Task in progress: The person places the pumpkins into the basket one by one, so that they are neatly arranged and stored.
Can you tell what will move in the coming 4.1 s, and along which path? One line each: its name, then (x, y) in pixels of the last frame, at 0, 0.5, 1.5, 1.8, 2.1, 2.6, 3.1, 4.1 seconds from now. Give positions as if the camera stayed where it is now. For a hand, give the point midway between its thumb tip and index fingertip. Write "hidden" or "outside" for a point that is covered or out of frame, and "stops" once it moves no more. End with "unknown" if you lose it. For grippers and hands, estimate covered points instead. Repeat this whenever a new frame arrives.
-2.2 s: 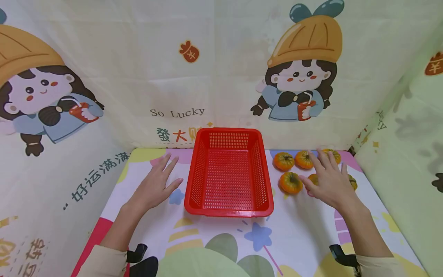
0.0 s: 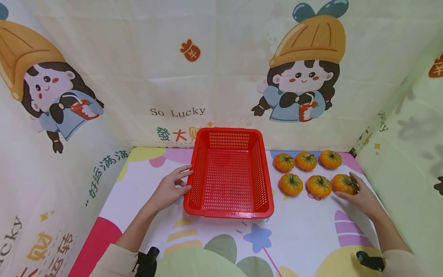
small orange pumpkin: (345, 185) (346, 184) (324, 163) (307, 158) (288, 150) (262, 144) (247, 137) (224, 147)
right hand: (348, 183) (350, 182) (324, 163) (308, 157) (288, 151) (261, 144) (246, 137) (222, 148)

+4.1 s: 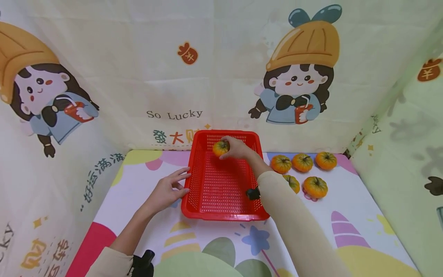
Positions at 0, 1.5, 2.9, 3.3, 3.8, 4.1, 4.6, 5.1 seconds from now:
small orange pumpkin: (221, 148) (214, 154) stops
right hand: (220, 150) (212, 154) (214, 154) (221, 145) (234, 139) (248, 141) (281, 155) (308, 167)

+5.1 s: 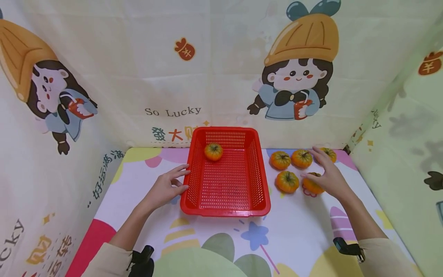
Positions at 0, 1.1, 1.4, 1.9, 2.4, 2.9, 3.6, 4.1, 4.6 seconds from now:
small orange pumpkin: (314, 183) (315, 183) (315, 183) (316, 178) (310, 170) (290, 159) (256, 143) (240, 138) (235, 142)
right hand: (307, 163) (318, 183) (319, 183) (319, 178) (312, 170) (291, 158) (256, 142) (240, 136) (235, 142)

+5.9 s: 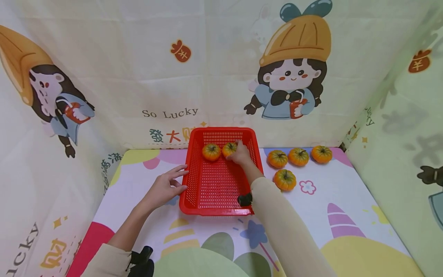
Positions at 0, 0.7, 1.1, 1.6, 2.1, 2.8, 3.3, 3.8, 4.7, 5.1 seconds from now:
small orange pumpkin: (284, 180) (284, 180) (284, 180) (284, 180) (284, 180) (284, 180) (284, 180) (284, 179) (278, 161) (259, 151)
right hand: (231, 150) (231, 149) (234, 141) (240, 133) (261, 143) (285, 172) (286, 178) (286, 179) (279, 162) (259, 152)

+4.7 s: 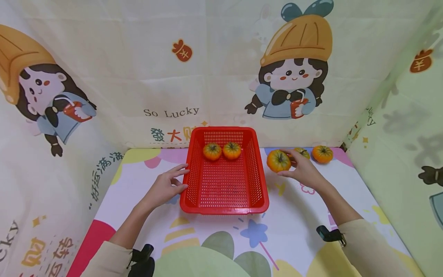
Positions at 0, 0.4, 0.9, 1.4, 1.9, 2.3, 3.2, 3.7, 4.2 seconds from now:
small orange pumpkin: (279, 161) (260, 151) (240, 143) (220, 151) (213, 160) (212, 164) (211, 170) stops
right hand: (280, 162) (260, 151) (239, 143) (219, 151) (212, 161) (210, 164) (209, 170) stops

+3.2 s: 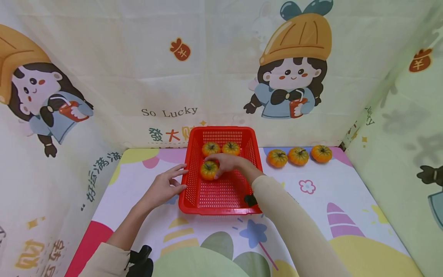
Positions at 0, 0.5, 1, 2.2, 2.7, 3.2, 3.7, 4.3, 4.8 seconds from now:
right hand: (208, 170) (208, 170) (208, 170) (225, 158) (264, 146) (304, 147) (328, 149) stops

